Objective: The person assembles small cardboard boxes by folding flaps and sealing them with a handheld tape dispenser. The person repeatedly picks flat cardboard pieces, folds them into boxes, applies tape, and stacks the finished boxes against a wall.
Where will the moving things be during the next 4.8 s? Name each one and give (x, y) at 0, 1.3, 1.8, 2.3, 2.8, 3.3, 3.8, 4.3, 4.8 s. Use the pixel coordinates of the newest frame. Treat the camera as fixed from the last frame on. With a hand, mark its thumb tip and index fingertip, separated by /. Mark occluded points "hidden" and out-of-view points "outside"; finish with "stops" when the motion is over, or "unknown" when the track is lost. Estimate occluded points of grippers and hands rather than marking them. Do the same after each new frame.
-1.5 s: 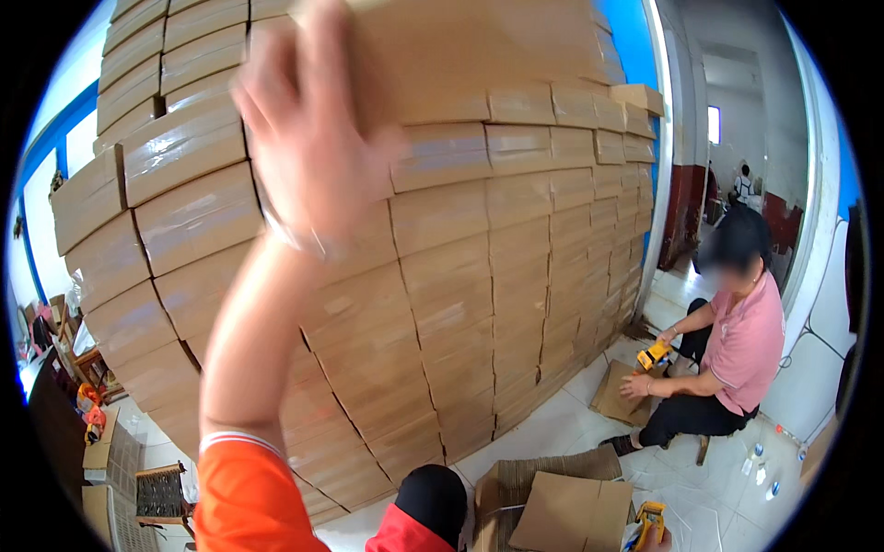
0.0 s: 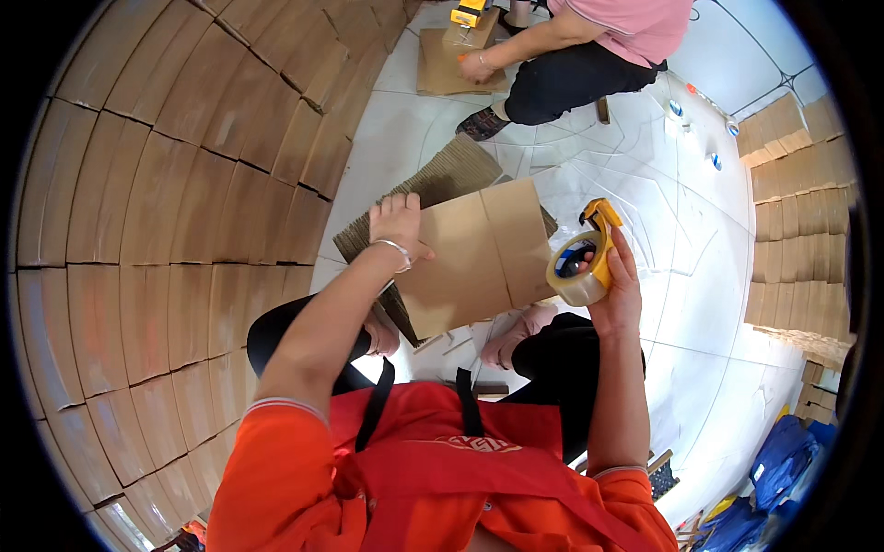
yellow tape dispenser: (586, 257) (551, 237) (540, 244) (500, 277) (496, 281) (387, 262) (391, 261) (390, 262) (493, 283)
small cardboard box: (472, 257) (460, 267) (455, 272) (446, 277) (445, 291) (450, 295) (473, 281) (432, 294) (421, 266)
left hand: (429, 254)/(412, 204) (440, 301)/(424, 235) (411, 243)/(391, 226) (424, 240)/(407, 216) (424, 247)/(434, 242) (361, 225)/(367, 228) (416, 261)/(415, 241) (382, 312)/(413, 217) (383, 297)/(397, 216)
right hand: (616, 248)/(609, 232) (490, 278)/(528, 242) (506, 264)/(520, 252) (545, 313)/(536, 254) (531, 313)/(522, 262) (399, 269)/(404, 236) (401, 269)/(414, 242) (398, 275)/(415, 240) (518, 301)/(512, 264)

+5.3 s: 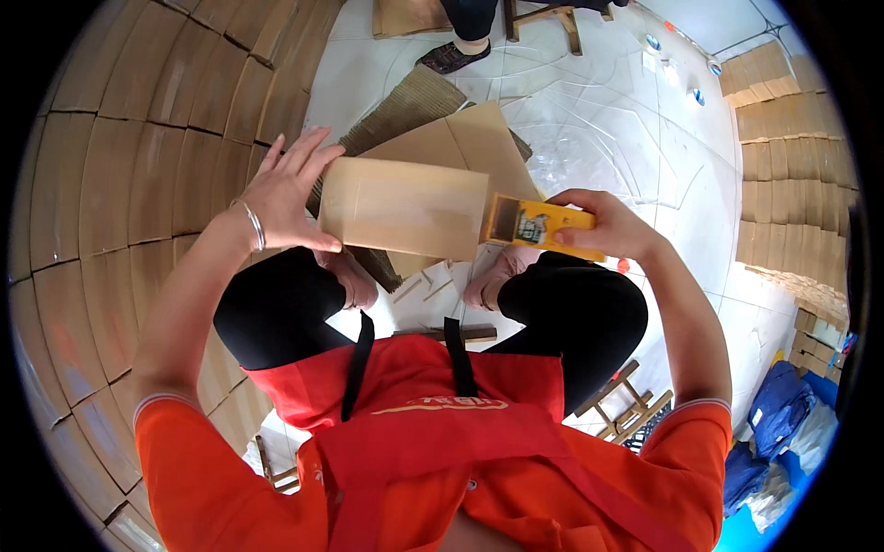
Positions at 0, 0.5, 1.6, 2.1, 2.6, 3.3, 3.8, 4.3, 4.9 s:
yellow tape dispenser: (541, 226) (519, 220) (585, 148) (597, 177) (614, 202) (597, 199) (534, 163) (539, 157) (523, 144)
small cardboard box: (405, 208) (392, 188) hidden hidden hidden hidden hidden hidden hidden
small cardboard box: (456, 142) (456, 142) (456, 142) (456, 142) (456, 180) (446, 180) (454, 208) (459, 212) (423, 191)
left hand: (330, 243)/(348, 143) (451, 260)/(466, 231) unknown
right hand: (560, 237)/(551, 210) (524, 248)/(535, 219) (601, 161)/(590, 158) (608, 173)/(595, 175) (653, 201)/(631, 197) (628, 196)/(621, 175) (500, 145)/(518, 133) (516, 159)/(523, 138) (456, 217)/(500, 154)

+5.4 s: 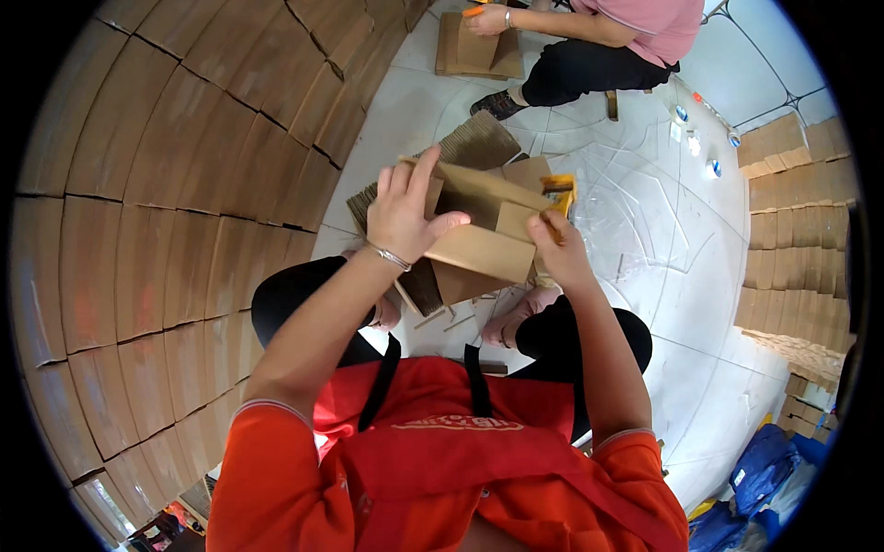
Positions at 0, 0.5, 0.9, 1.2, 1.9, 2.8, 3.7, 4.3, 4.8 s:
yellow tape dispenser: (557, 200) (564, 219) (560, 207) (532, 222) (520, 238) (436, 217) (613, 264) (559, 259) (620, 265)
small cardboard box: (477, 224) (476, 236) (478, 234) (458, 234) (468, 257) (490, 258) (470, 231) (443, 210) (478, 228)
left hand: (466, 228)/(435, 165) (438, 215)/(427, 179) (450, 222)/(432, 183) (449, 221)/(432, 182) (448, 204)/(453, 207) (434, 214)/(426, 207) (404, 257)/(424, 182) (484, 283)/(515, 269) (455, 269)/(491, 173)
right hand: (532, 223)/(537, 215) (524, 232)/(537, 220) (547, 219)/(580, 201) (576, 248)/(563, 204) (556, 259)/(541, 213) (453, 226)/(455, 197) (627, 269)/(615, 246) (556, 273)/(560, 254) (627, 276)/(631, 255)

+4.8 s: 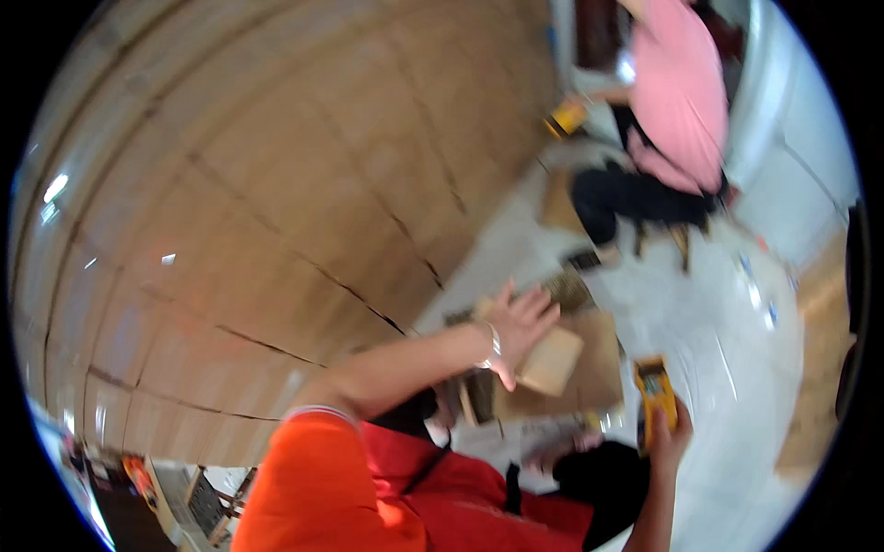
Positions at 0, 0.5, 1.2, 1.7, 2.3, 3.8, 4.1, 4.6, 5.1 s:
yellow tape dispenser: (653, 397) (656, 376) (661, 367) (663, 361) (657, 393) (611, 322) (610, 329) (610, 328) (597, 362)
small cardboard box: (587, 370) (587, 370) (587, 370) (587, 370) (560, 367) (543, 322) (546, 321) (547, 315) (548, 331)
right hand: (657, 406)/(665, 390) (661, 373)/(652, 376) (660, 360)/(659, 359) (697, 364)/(681, 355) (685, 391)/(688, 378) (565, 342)/(597, 327) (565, 343)/(591, 330) (565, 342)/(591, 326) (605, 327)/(597, 338)

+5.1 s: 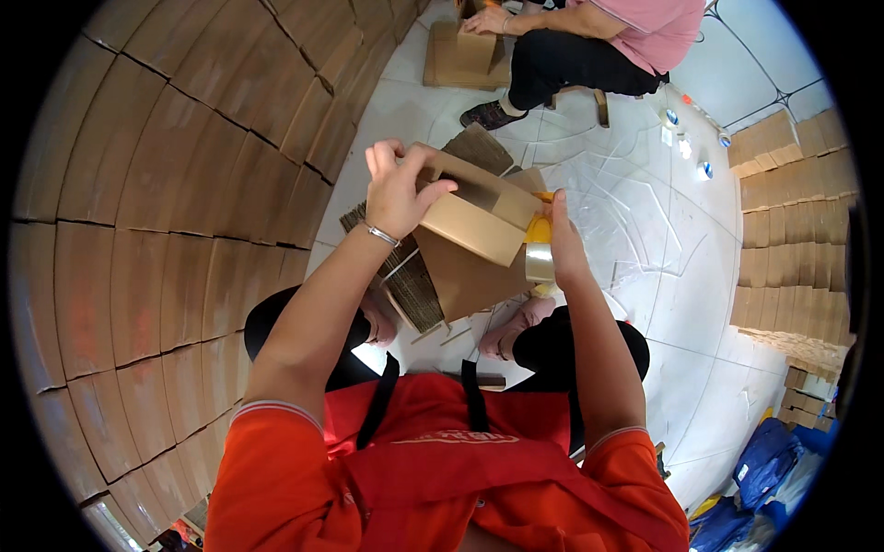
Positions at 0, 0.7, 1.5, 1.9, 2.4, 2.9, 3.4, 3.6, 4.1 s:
yellow tape dispenser: (540, 235) (542, 216) (505, 210) (505, 210) (407, 190) (416, 190) (410, 187) (452, 196) (568, 233)
small cardboard box: (472, 210) (466, 224) (432, 207) (453, 230) (465, 240) (462, 244) (441, 231) (451, 232) (480, 209)
left hand: (449, 186)/(429, 150) (431, 201)/(416, 167) (399, 168)/(387, 153) (442, 183)/(451, 186) (398, 211)/(401, 206) (403, 237)/(420, 182) (402, 237)/(417, 159) (396, 238)/(408, 160) (456, 257)/(493, 158)
right hand: (544, 195)/(533, 205) (505, 228)/(526, 215) (543, 236)/(529, 195) (544, 239)/(527, 191) (419, 187)/(424, 171) (429, 198)/(434, 175) (414, 190)/(427, 174) (472, 201)/(473, 183) (591, 241)/(576, 218)

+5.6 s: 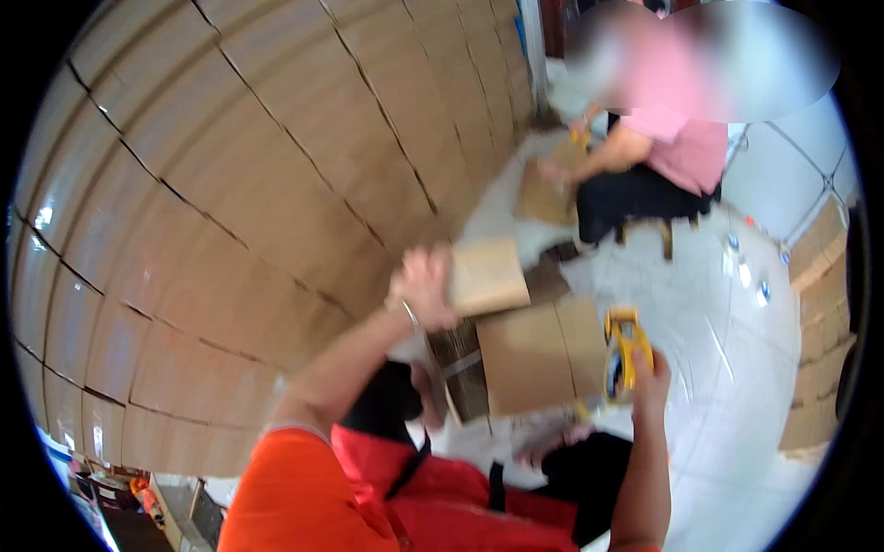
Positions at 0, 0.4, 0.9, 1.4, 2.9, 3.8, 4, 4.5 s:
yellow tape dispenser: (624, 353) (617, 369) (616, 363) (620, 393) (609, 371) (636, 373) (651, 385) (613, 372)
small cardboard box: (477, 276) (443, 251) (469, 252) (469, 252) (465, 287) (438, 295) stops
small cardboard box: (541, 356) (541, 356) (541, 356) (541, 356) (541, 356) (576, 372) (559, 397) (525, 420)
strapped bundle of flat cardboard: (467, 359) (467, 359) (488, 313) (504, 358) (527, 334) stops
left hand: (445, 314)/(435, 252) (451, 289)/(441, 238) (446, 309)/(438, 320) (474, 344)/(468, 356) (427, 285)/(425, 291) (549, 366)/(529, 353) (526, 374)/(512, 368) (514, 404)/(505, 401)
right hand: (637, 351)/(638, 345) (637, 363)/(636, 356) (632, 359)/(637, 355) (646, 398)/(646, 382) (623, 368)/(636, 369) (652, 373)/(655, 358) (661, 374)/(666, 353) (599, 356)/(602, 354)

